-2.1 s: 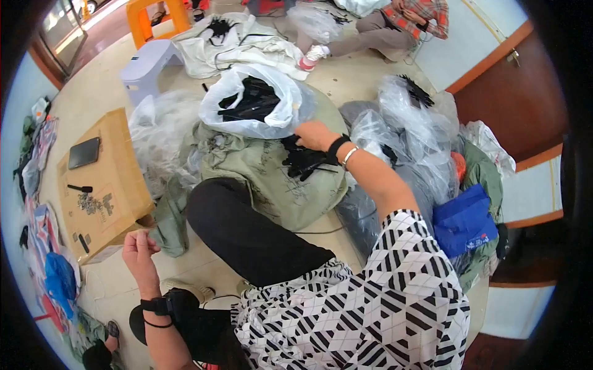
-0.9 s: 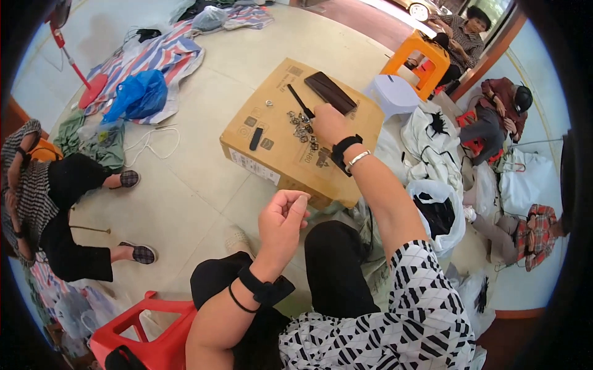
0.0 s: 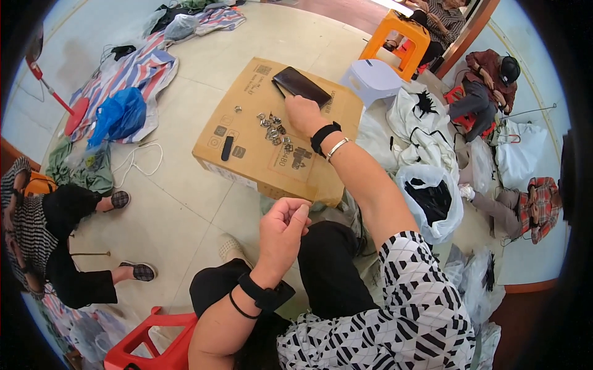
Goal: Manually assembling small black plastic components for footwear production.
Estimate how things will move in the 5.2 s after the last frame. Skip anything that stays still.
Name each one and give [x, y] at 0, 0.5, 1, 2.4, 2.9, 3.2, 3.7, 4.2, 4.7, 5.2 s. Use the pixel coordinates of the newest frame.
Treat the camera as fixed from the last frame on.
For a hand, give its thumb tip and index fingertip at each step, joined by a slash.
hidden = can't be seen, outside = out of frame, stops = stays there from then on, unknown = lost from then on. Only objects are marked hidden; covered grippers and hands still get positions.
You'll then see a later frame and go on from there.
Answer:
black strap: [282, 92] [281, 186] [248, 193] [280, 192] [284, 194] [288, 193] [289, 193] [284, 185] [330, 210] [368, 314]
small metal buckle: hidden hidden hidden hidden hidden hidden hidden [277, 124] [305, 179] hidden
left hand: [305, 207]/[308, 205] [273, 185]/[294, 183] [252, 192]/[261, 188] [257, 193]/[257, 177] [261, 191]/[262, 178] [263, 190]/[266, 178] [266, 191]/[267, 178] [262, 186]/[262, 171] [291, 191]/[299, 186] [369, 237]/[372, 228]
right hand: [293, 109]/[293, 104] [300, 188]/[291, 187] [288, 143]/[291, 137] [278, 140]/[277, 138] [276, 142]/[276, 137] [273, 143]/[273, 136] [273, 143]/[272, 137] [282, 128]/[282, 127] [309, 181]/[309, 181] [381, 234]/[376, 217]

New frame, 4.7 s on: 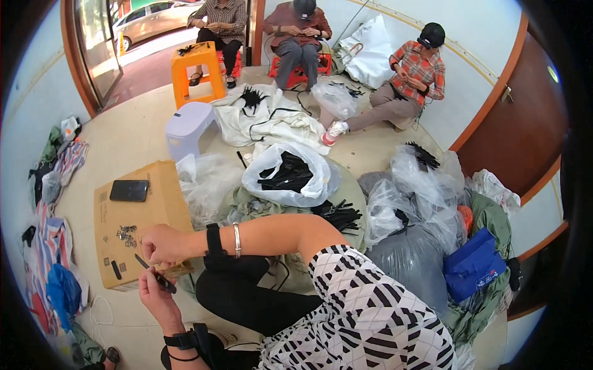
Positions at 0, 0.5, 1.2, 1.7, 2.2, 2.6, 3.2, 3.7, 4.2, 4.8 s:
black strap: [155, 274] [195, 273] [174, 268] [178, 270] [175, 243] [174, 241] [165, 275] [168, 261] [178, 252] [181, 253]
small metal buckle: [148, 260] hidden hidden hidden hidden hidden hidden [155, 269] [169, 254] [171, 259]
left hand: [146, 274]/[152, 266] [194, 270]/[197, 261] [185, 273]/[183, 272] [175, 281]/[177, 278] [176, 267]/[179, 269] [162, 267]/[165, 269] [143, 277]/[144, 276] [153, 272]/[154, 269] [171, 260]/[168, 248] [166, 264]/[164, 252]
right hand: [151, 259]/[152, 259] [195, 264]/[181, 256] [182, 259]/[175, 250] [167, 242]/[164, 239] [173, 227]/[168, 215] [180, 222]/[174, 210] [178, 269]/[166, 268] [184, 265]/[169, 253] [190, 256]/[169, 240] [191, 257]/[183, 254]

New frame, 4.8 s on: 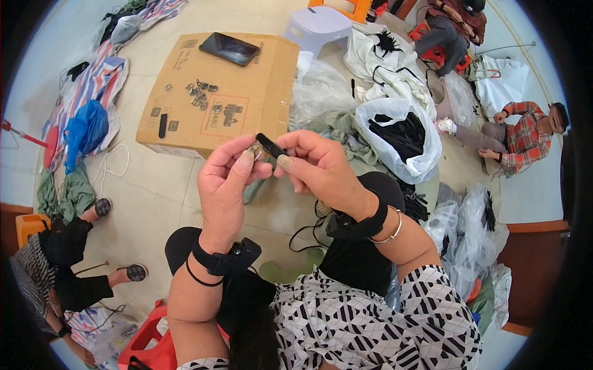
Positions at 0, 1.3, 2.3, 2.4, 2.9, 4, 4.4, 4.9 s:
black strap: [275, 151] [284, 149] [285, 144] [277, 142] [259, 153] [260, 180] [251, 177] [265, 177]
small metal buckle: [256, 151] hidden [267, 153] [260, 150] [233, 140] [228, 165] [218, 166] [231, 167]
left hand: [247, 154]/[250, 138] [276, 164]/[275, 155] [261, 155]/[262, 145] [240, 150]/[241, 139] [230, 138]/[236, 135] [219, 164]/[223, 153] [211, 170]/[211, 152] [223, 173]/[223, 152]
right hand: [285, 162]/[276, 153] [286, 161]/[279, 152] [287, 155]/[278, 147] [288, 154]/[278, 145] [271, 160]/[258, 151] [269, 185]/[256, 175] [262, 184]/[253, 179] [277, 179]/[264, 177]

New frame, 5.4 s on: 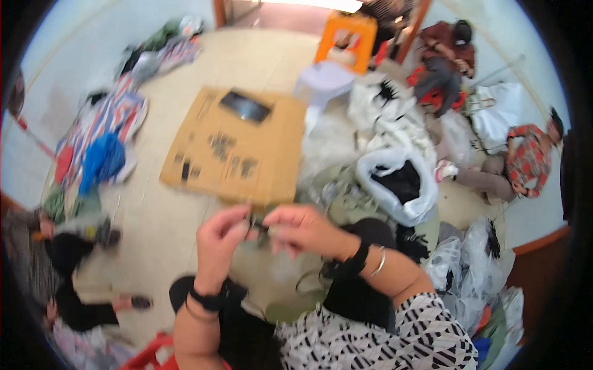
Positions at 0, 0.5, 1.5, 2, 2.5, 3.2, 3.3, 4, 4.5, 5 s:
black strap: [262, 227] [261, 231] [280, 226] [282, 225] [270, 215] [273, 223] [272, 222] [268, 223] stops
small metal buckle: [252, 223] [250, 226] hidden hidden [269, 212] [264, 221] stops
left hand: [242, 226]/[244, 211] [243, 227]/[244, 216] [271, 224]/[272, 214] [274, 223]/[274, 214] [263, 218]/[258, 208] [257, 228]/[248, 223] [258, 226]/[251, 219] [251, 219]/[250, 217] stops
right hand: [275, 231]/[264, 228] [272, 230]/[262, 233] [285, 229]/[281, 221] [286, 221]/[286, 222] [280, 221]/[275, 213] [277, 227]/[272, 212] [273, 228]/[268, 212] [264, 230]/[269, 217] [262, 230]/[270, 217] [267, 230]/[272, 219]

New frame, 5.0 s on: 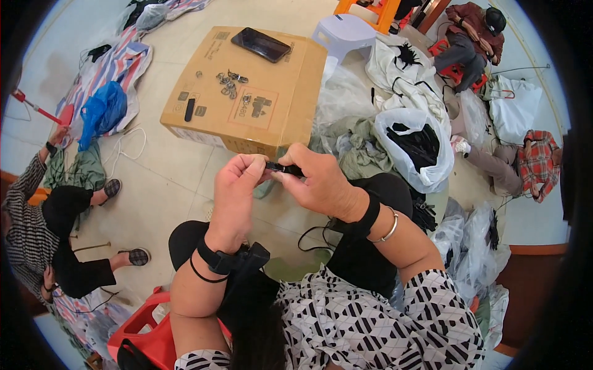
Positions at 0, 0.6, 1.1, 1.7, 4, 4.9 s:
black strap: [284, 168] [281, 170] [287, 161] [281, 178] [282, 193] outside
small metal buckle: [282, 168] [281, 170] [286, 161] [287, 171] [284, 192] outside
left hand: [260, 158]/[265, 161] [257, 161]/[265, 163] [258, 158]/[264, 161] [264, 182]/[261, 187] [267, 197]/[269, 186] unknown
right hand: [282, 175]/[290, 162] [282, 179]/[289, 165] [283, 169]/[289, 154] [297, 175]/[296, 167] [309, 198]/[301, 196] outside/[331, 357]

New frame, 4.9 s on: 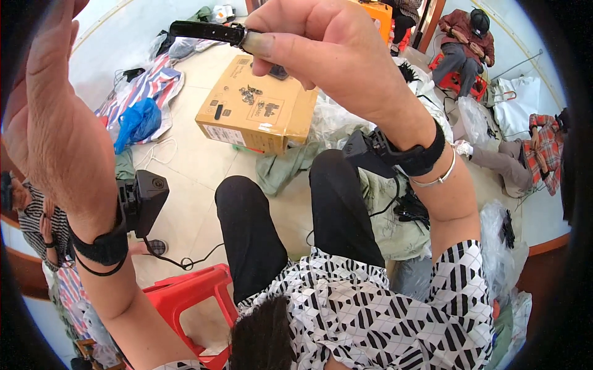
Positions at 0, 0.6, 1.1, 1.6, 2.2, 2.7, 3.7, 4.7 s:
black strap: [232, 35] [235, 37] [235, 45] [232, 46] [228, 55] [233, 67] [242, 98] [235, 111]
small metal buckle: [238, 35] [237, 32] [235, 40] [230, 42] [228, 51] [232, 64] [240, 99] [243, 103]
right hand: [260, 45]/[249, 44] [257, 44]/[256, 37] [262, 43]/[253, 36] [251, 46]/[249, 39] [249, 58]/[247, 51] [250, 67]/[252, 60] [257, 101]/[247, 100] [270, 101]/[252, 90]

